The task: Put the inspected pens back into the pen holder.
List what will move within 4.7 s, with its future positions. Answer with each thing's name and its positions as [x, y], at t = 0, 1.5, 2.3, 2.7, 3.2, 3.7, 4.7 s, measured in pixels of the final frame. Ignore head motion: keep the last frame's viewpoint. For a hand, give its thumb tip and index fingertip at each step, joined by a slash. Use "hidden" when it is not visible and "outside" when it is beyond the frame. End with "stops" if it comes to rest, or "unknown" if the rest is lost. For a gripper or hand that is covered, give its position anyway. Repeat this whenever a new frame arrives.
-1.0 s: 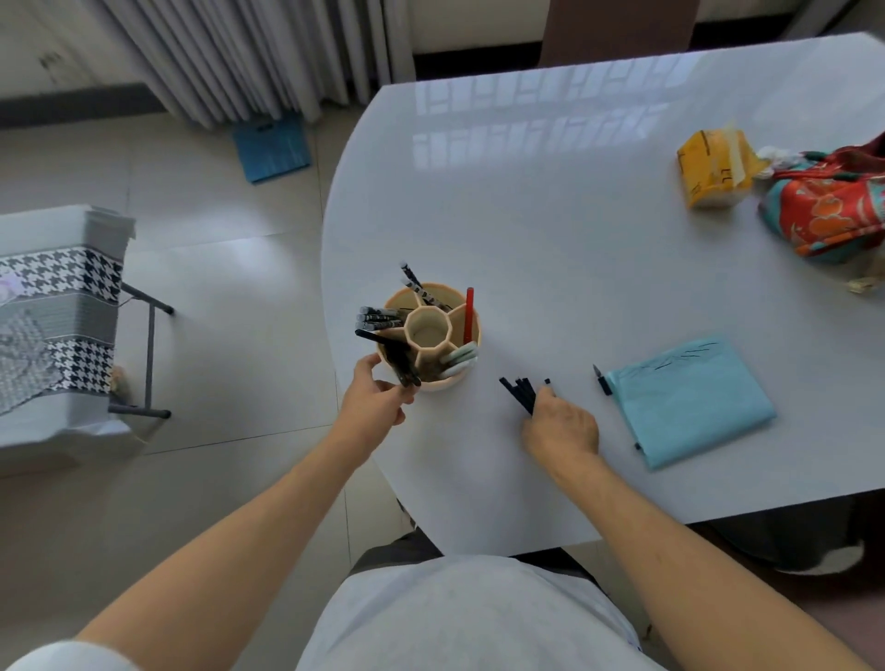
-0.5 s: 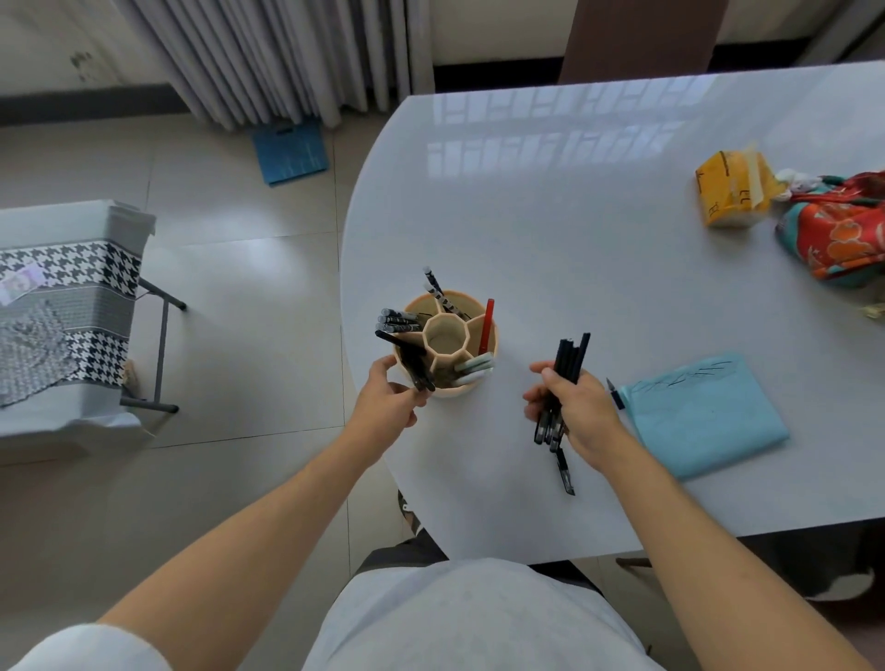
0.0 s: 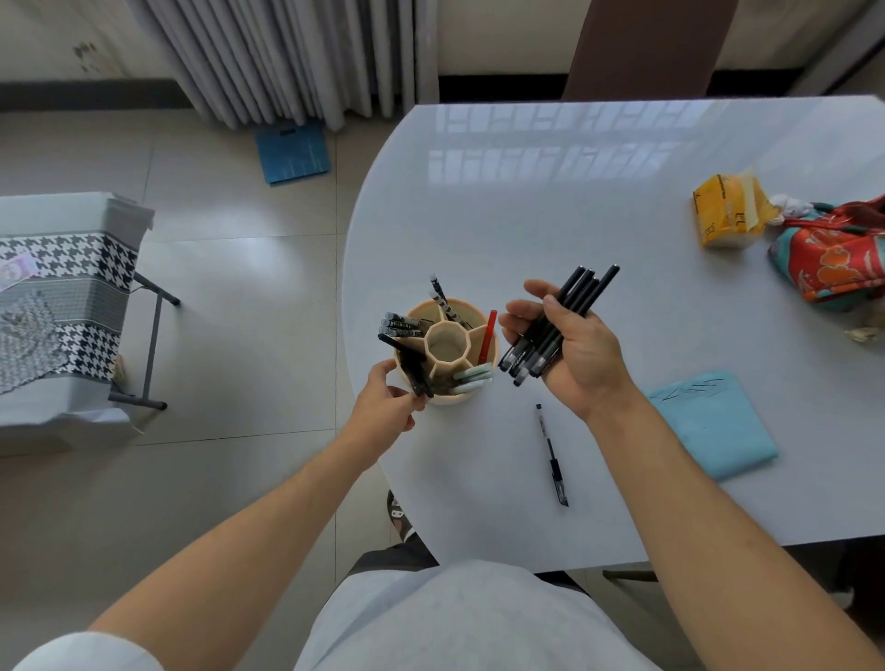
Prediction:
bunch of black pens: [557, 325] [455, 336] [459, 346] stops
clear pen with black grip: [552, 455] [552, 455] [552, 455] [552, 455] [552, 455] [552, 455] [555, 330]
black pen with silver tip: [612, 409] [612, 409] [612, 409] [611, 413] [610, 417] [608, 421] [574, 297]
black and white patterned pen: [442, 300] hidden [488, 343] [498, 296] hidden hidden hidden
left hand: [427, 392]/[398, 361] [401, 381]/[399, 351] [399, 352]/[397, 341] [398, 349]/[398, 339] [400, 348]/[401, 341] stops
right hand: [546, 300]/[526, 288] [456, 304]/[452, 290] [498, 320]/[496, 325] [518, 258]/[512, 266] [553, 289]/[553, 275] [613, 448]/[618, 441] [546, 300]/[543, 313]

